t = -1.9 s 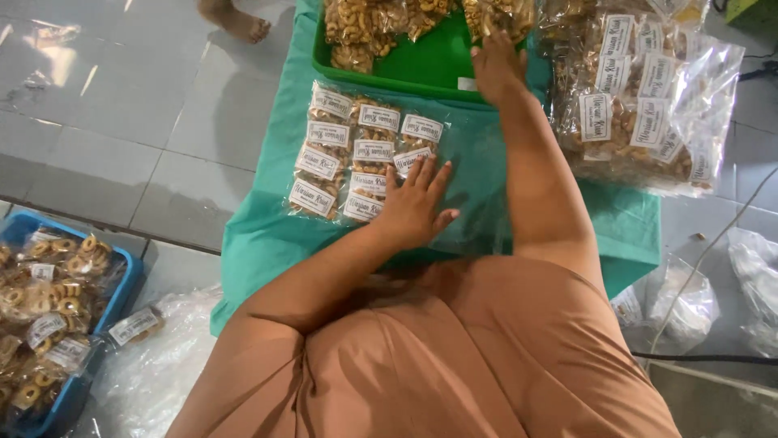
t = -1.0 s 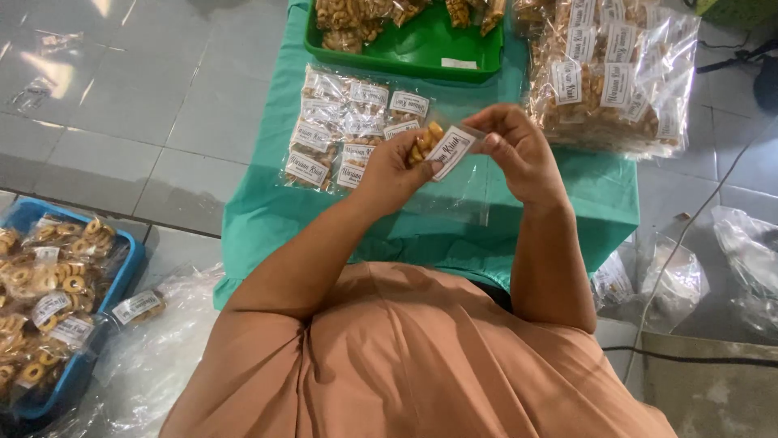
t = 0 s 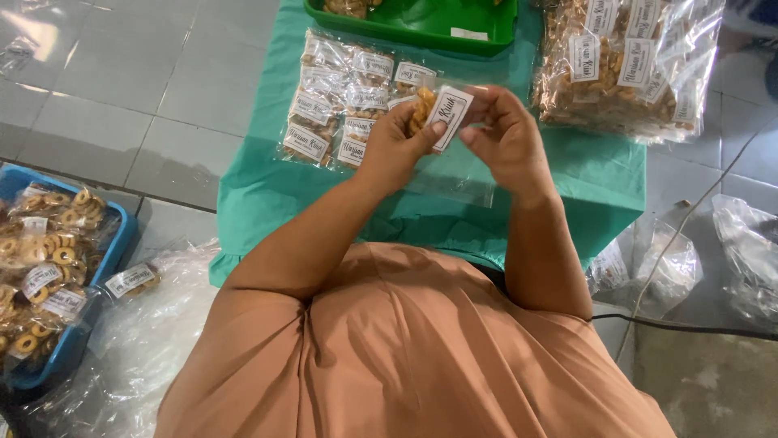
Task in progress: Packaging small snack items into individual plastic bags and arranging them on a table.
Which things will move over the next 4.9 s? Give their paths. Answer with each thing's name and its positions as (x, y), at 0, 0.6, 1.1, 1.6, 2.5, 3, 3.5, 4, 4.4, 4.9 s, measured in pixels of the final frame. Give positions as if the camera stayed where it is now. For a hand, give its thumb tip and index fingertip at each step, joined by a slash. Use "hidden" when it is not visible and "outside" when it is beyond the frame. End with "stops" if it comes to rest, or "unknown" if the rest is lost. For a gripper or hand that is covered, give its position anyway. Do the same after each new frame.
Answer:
small labeled snack packet: (440, 116) (449, 133) (446, 136) (431, 125) (437, 138) (434, 140) (440, 109) (450, 129) (452, 127) (457, 107)
left hand: (443, 127)/(443, 115) (448, 149)/(440, 111) (439, 146)/(436, 124) (418, 137)/(420, 111) (430, 155)/(435, 128) (430, 149)/(435, 124) (437, 126)/(433, 98) (442, 110)/(449, 106) (442, 108)/(443, 110) (434, 103)/(440, 115)
right hand: (460, 129)/(468, 95) (499, 95)/(505, 68) (510, 93)/(521, 94) (513, 111)/(502, 103) (496, 160)/(472, 134) (509, 160)/(475, 124) (515, 106)/(513, 86) (471, 118)/(472, 114) (474, 112)/(477, 115) (478, 114)/(481, 126)

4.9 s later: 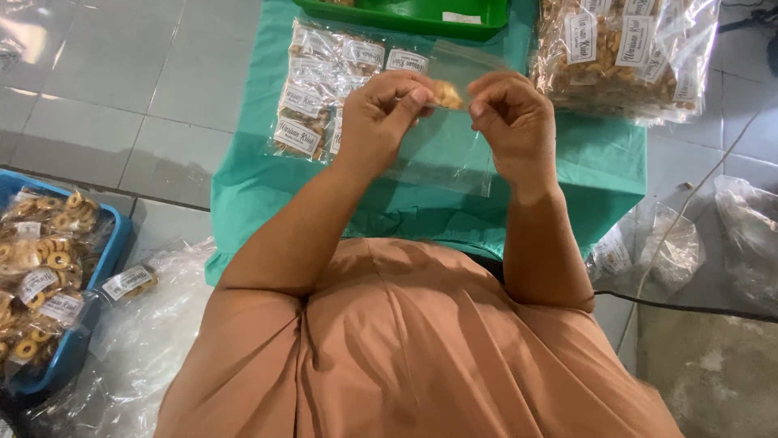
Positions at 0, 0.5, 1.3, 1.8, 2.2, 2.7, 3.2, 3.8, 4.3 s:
small labeled snack packet: (447, 95) (450, 86) (449, 121) (448, 130) (447, 131) (434, 104) (435, 103) (415, 94) (445, 124)
left hand: (422, 92)/(429, 104) (423, 111)/(410, 57) (444, 121)/(444, 107) (443, 117)/(442, 120) (422, 95)/(446, 116) (433, 109)/(414, 71) (432, 109)/(416, 74) (411, 100)/(411, 87) (437, 128)/(431, 110)
right hand: (469, 101)/(473, 114) (462, 110)/(489, 66) (452, 121)/(457, 101) (451, 131)/(452, 111) (459, 130)/(470, 108) (461, 115)/(464, 66) (463, 104)/(472, 85) (675, 49)/(747, 26) (463, 125)/(461, 90)

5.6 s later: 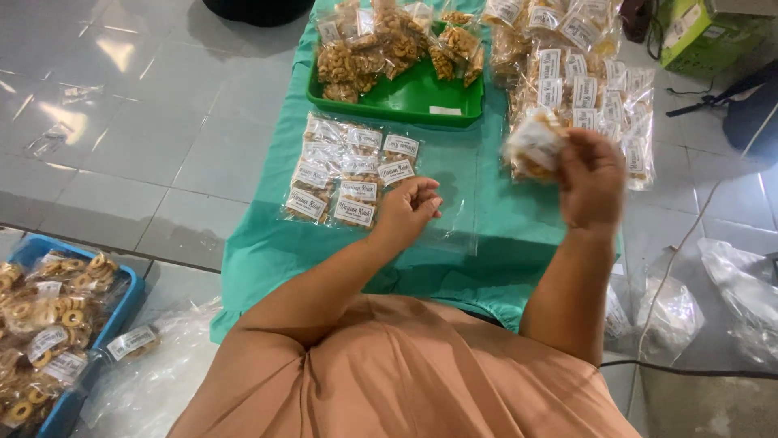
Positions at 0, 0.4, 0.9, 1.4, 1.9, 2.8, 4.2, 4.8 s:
small labeled snack packet: (536, 144) (524, 160) (517, 164) (661, 147) (498, 207) (468, 203) (430, 198) (401, 201)
left hand: (436, 200)/(435, 186) (462, 243)/(464, 209) (458, 240)/(453, 213) (455, 234)/(451, 204) (457, 229)/(452, 201) (459, 234)/(456, 202) (373, 238)/(383, 248) (387, 238)/(385, 270)
right hand: (562, 143)/(567, 131) (546, 160)/(553, 142) (539, 162)/(545, 144) (674, 157)/(692, 150) (507, 202)/(504, 190) (478, 196)/(475, 186) (447, 190)/(449, 179) (419, 193)/(421, 181)

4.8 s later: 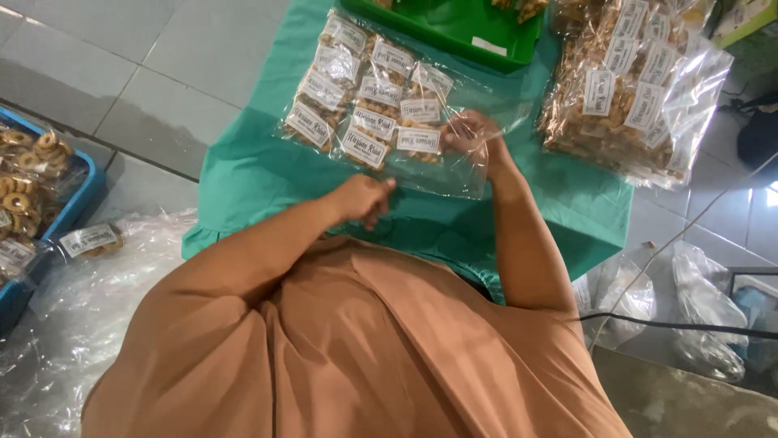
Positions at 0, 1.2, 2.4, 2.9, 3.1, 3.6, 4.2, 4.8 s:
small labeled snack packet: (419, 142) (423, 142) (428, 127) stops
left hand: (395, 181)/(386, 214) (412, 187)/(427, 152) (440, 177)/(450, 136) (439, 172)/(450, 139) (436, 173)/(442, 146) (436, 169)/(448, 138) (424, 170)/(419, 150) (423, 165)/(415, 154)
right hand: (441, 137)/(446, 124) (445, 173)/(431, 142) (473, 160)/(474, 127) (479, 128)/(483, 96) (437, 118)/(443, 87) (476, 114)/(486, 98) (500, 153)/(498, 150) (505, 132)/(515, 125)

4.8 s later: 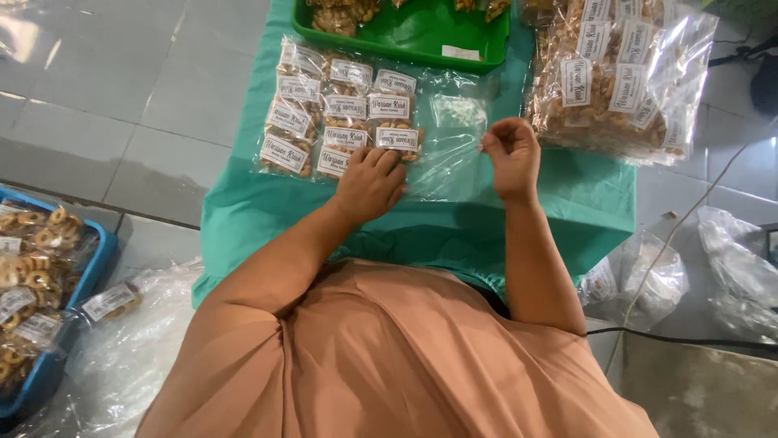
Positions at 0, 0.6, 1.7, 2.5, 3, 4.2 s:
small labeled snack packet: (397, 141) (397, 141) (397, 141) (395, 138) (387, 129) hidden
left hand: (407, 183)/(398, 173) (409, 183)/(399, 171) (408, 181)/(403, 171) (408, 184)/(403, 171) (409, 185)/(404, 172) (413, 148)/(413, 113)
right hand: (486, 136)/(494, 127) (434, 134)/(427, 105) (418, 148)/(396, 117) (426, 162)/(407, 123) (422, 169)/(398, 145) (494, 35)/(505, 32)

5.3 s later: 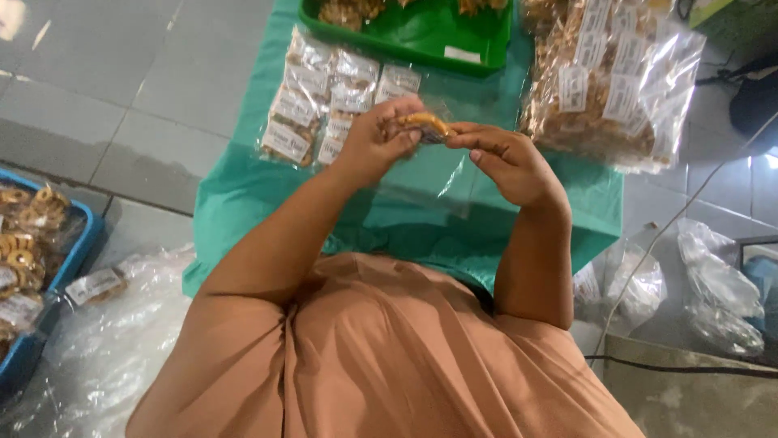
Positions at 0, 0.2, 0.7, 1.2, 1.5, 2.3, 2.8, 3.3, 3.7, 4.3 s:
small labeled snack packet: (427, 127) (435, 140) (439, 160) (436, 166) (443, 147) (437, 155) (521, 156) (516, 173) (472, 163) (421, 163)
left hand: (418, 137)/(415, 104) (431, 140)/(430, 132) (441, 157)/(439, 145) (439, 161)/(433, 145) (437, 165)/(435, 142) (426, 160)/(423, 124) (453, 202)/(458, 162) (449, 204)/(450, 173) (453, 204)/(457, 171) (408, 213)/(401, 223)
right hand: (471, 155)/(451, 143) (468, 158)/(472, 128) (445, 176)/(452, 133) (441, 176)/(446, 154) (442, 166)/(454, 134) (450, 167)/(454, 144) (535, 164)/(541, 131) (525, 169)/(530, 151) (482, 159)/(482, 143) (436, 160)/(438, 139)

